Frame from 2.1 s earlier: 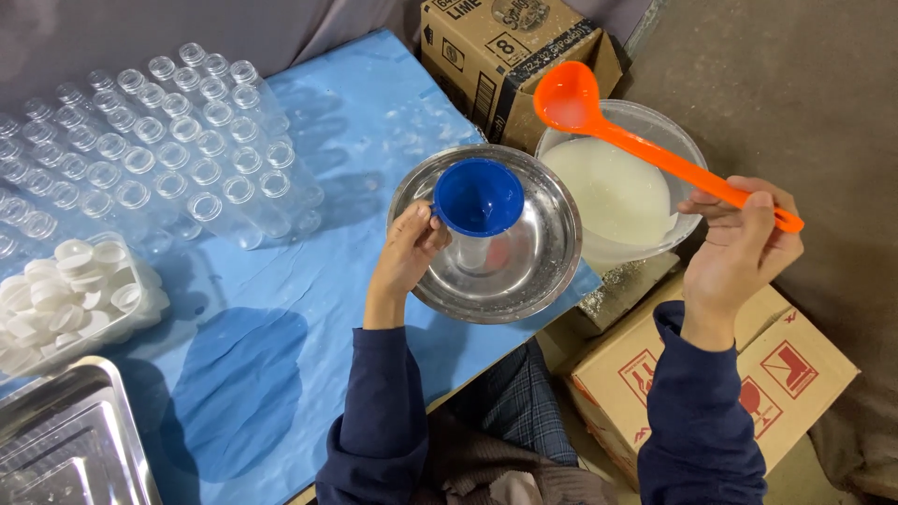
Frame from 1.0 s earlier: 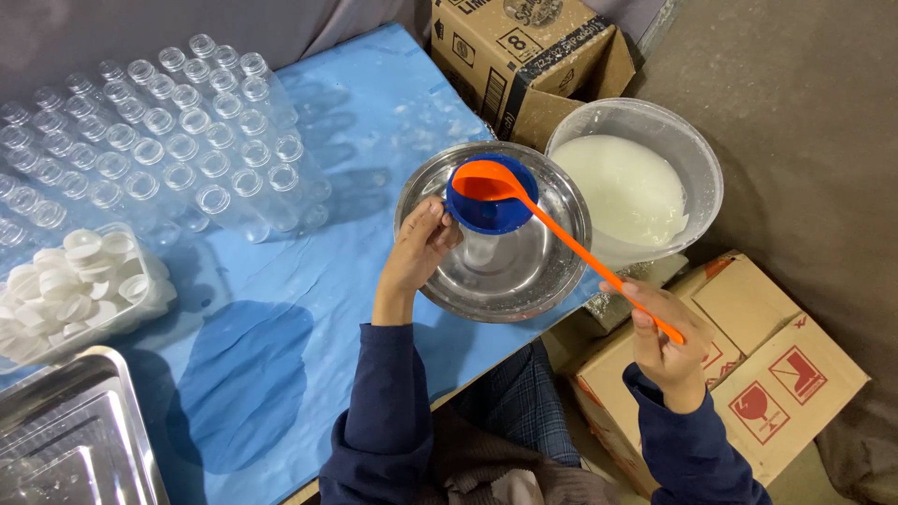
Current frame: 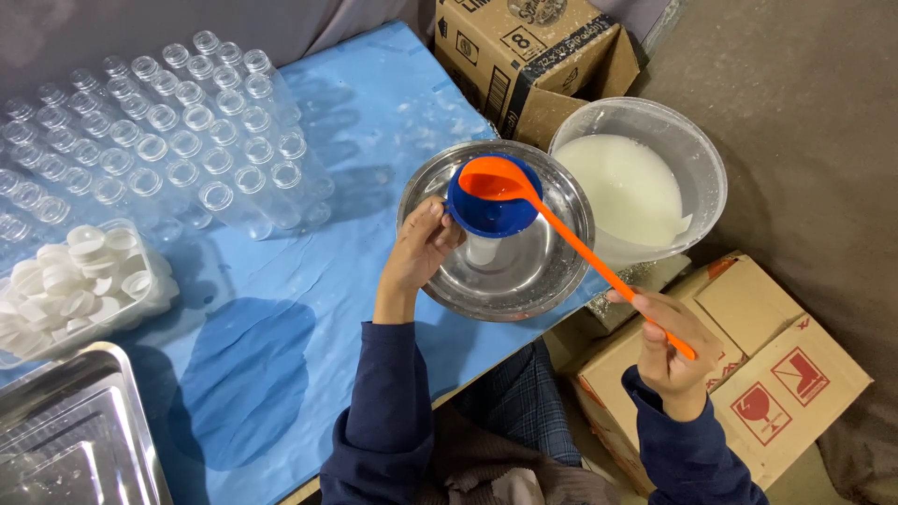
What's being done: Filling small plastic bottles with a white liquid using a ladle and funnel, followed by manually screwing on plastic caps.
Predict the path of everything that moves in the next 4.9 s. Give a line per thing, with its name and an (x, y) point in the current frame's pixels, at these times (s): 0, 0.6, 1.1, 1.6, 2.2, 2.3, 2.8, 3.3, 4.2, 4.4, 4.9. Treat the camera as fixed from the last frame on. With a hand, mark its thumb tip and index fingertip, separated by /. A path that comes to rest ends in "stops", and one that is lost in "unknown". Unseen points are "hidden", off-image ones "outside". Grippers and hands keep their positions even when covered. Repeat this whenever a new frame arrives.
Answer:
orange plastic ladle: (561, 231) (562, 236) (666, 170) (613, 196) (651, 180) (657, 179) (637, 202) (651, 194) (611, 203) (585, 223) (588, 234)
right hand: (646, 325)/(631, 300) (643, 326)/(629, 303) (738, 261)/(728, 236) (642, 217)/(637, 209) (711, 216)/(700, 206) (725, 215)/(710, 205) (695, 228)/(684, 219) (718, 234)/(705, 224) (728, 258)/(702, 238) (688, 295)/(665, 277) (691, 342)/(673, 323)

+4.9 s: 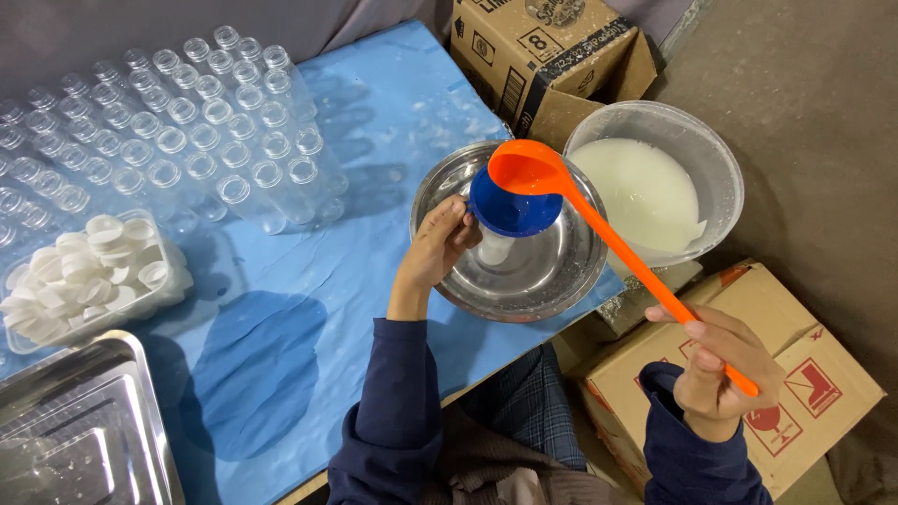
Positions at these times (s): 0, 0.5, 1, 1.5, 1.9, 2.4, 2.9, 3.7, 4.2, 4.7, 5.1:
orange plastic ladle: (606, 236) (599, 234) (577, 242) (587, 243) (601, 245) (572, 249) (690, 175) (639, 202) (673, 181) (660, 206) (667, 197)
right hand: (709, 347)/(690, 327) (693, 334)/(676, 313) (660, 331)/(641, 309) (683, 352)/(666, 327) (690, 378)/(675, 344) (644, 346)/(628, 321) (774, 279)/(724, 254) (679, 219)/(667, 213) (736, 221)/(722, 211) (723, 236)/(708, 227) (738, 240)/(723, 231)

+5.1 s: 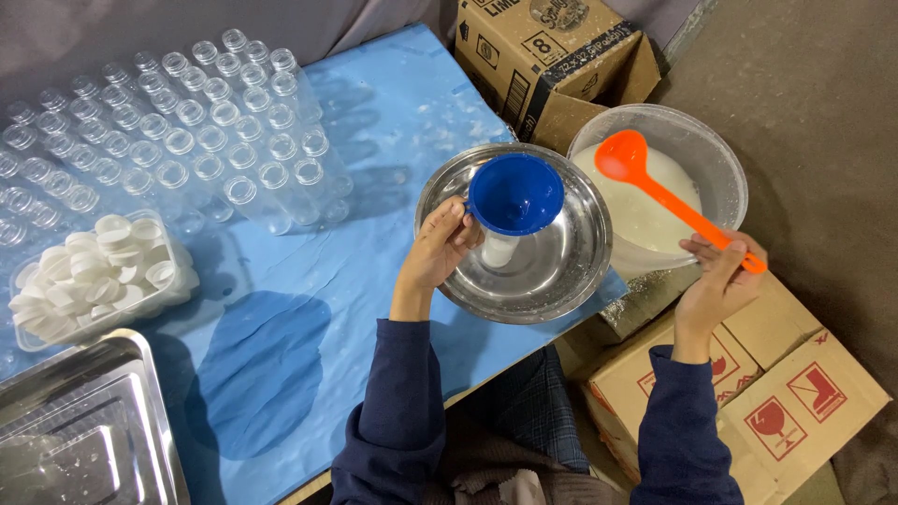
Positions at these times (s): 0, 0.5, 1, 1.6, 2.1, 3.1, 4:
orange plastic ladle: (669, 201) (680, 198) (626, 220) (595, 243) (590, 241) (592, 239) (683, 176)
right hand: (740, 243)/(725, 234) (760, 247)/(743, 237) (752, 278)/(727, 262) (693, 328)/(672, 302) (677, 338)/(662, 312) (680, 337)/(664, 309) (765, 282)/(757, 257)

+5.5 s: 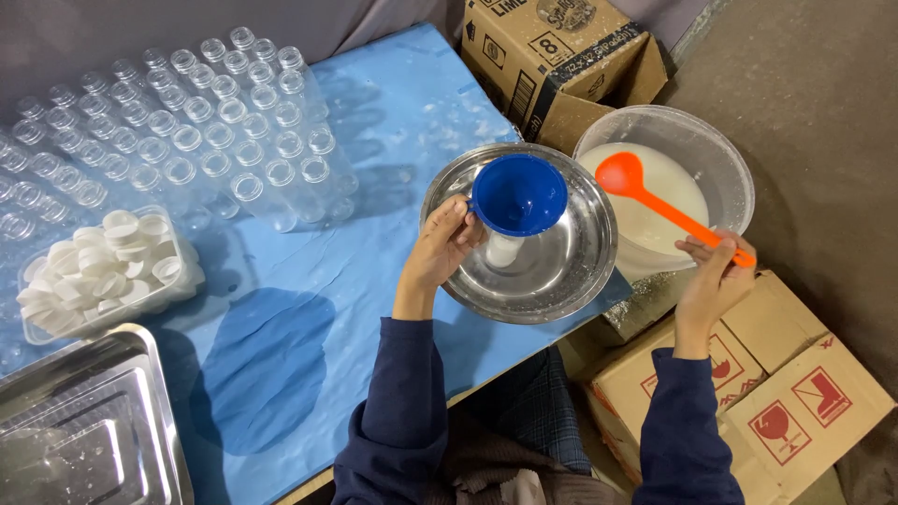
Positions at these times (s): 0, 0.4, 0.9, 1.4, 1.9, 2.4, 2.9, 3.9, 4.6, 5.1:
orange plastic ladle: (666, 210) (681, 201) (662, 216) (677, 188) (608, 238) (605, 245) (605, 241) (587, 240) (704, 188) (658, 194)
right hand: (732, 242)/(717, 231) (753, 241)/(735, 232) (722, 246)/(709, 237) (796, 252)/(769, 238) (715, 301)/(695, 279) (703, 338)/(687, 313) (701, 344)/(682, 314) (669, 331)/(654, 307) (799, 327)/(797, 298) (693, 222)/(685, 211)

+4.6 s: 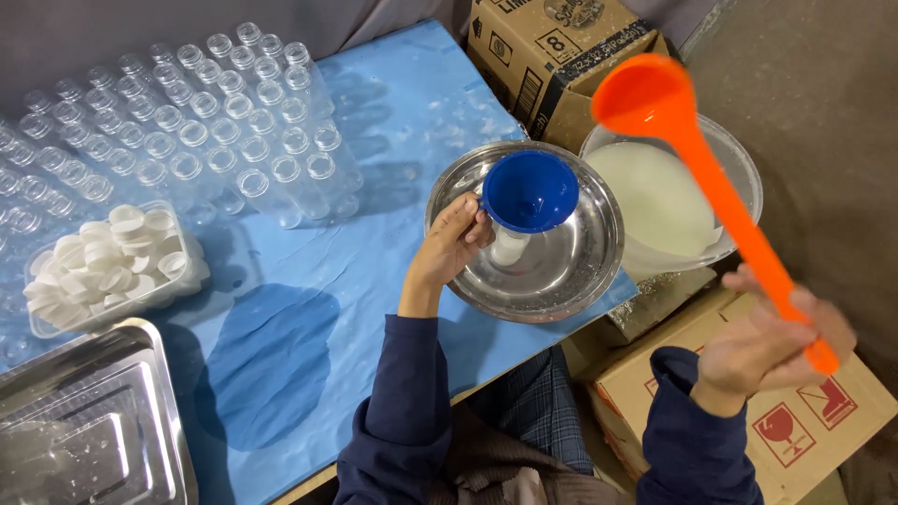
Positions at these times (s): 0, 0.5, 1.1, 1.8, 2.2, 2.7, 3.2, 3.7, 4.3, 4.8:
orange plastic ladle: (714, 187) (665, 193) (681, 192) (675, 211) (707, 189) (616, 226) (609, 245) (594, 237) (595, 234) (601, 232)
right hand: (809, 328)/(808, 298) (701, 221)/(693, 211) (748, 225)/(733, 218) (749, 247)/(731, 237) (813, 253)/(788, 237) (726, 290)/(706, 273) (706, 366)/(691, 339) (682, 340)/(665, 315) (683, 328)/(668, 303) (693, 332)/(673, 305)

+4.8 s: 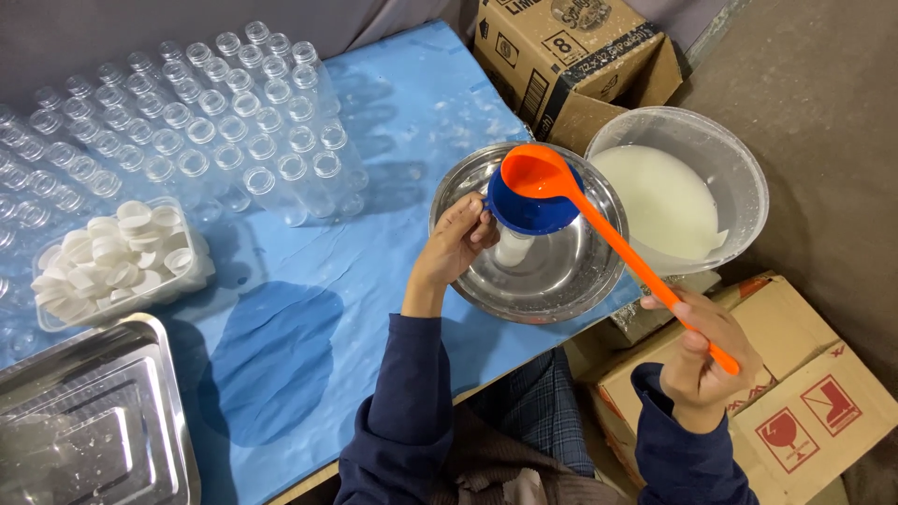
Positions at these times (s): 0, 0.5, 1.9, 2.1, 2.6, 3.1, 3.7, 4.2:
orange plastic ladle: (606, 233) (716, 178) (678, 219) (706, 204) (644, 229) (602, 242) stops
right hand: (698, 334)/(678, 307) (782, 258)/(767, 235) (749, 255)/(732, 247) (791, 260)/(774, 247) (772, 297)/(746, 281) (696, 332)/(680, 303) (694, 341)/(678, 315) (682, 336)/(664, 313)

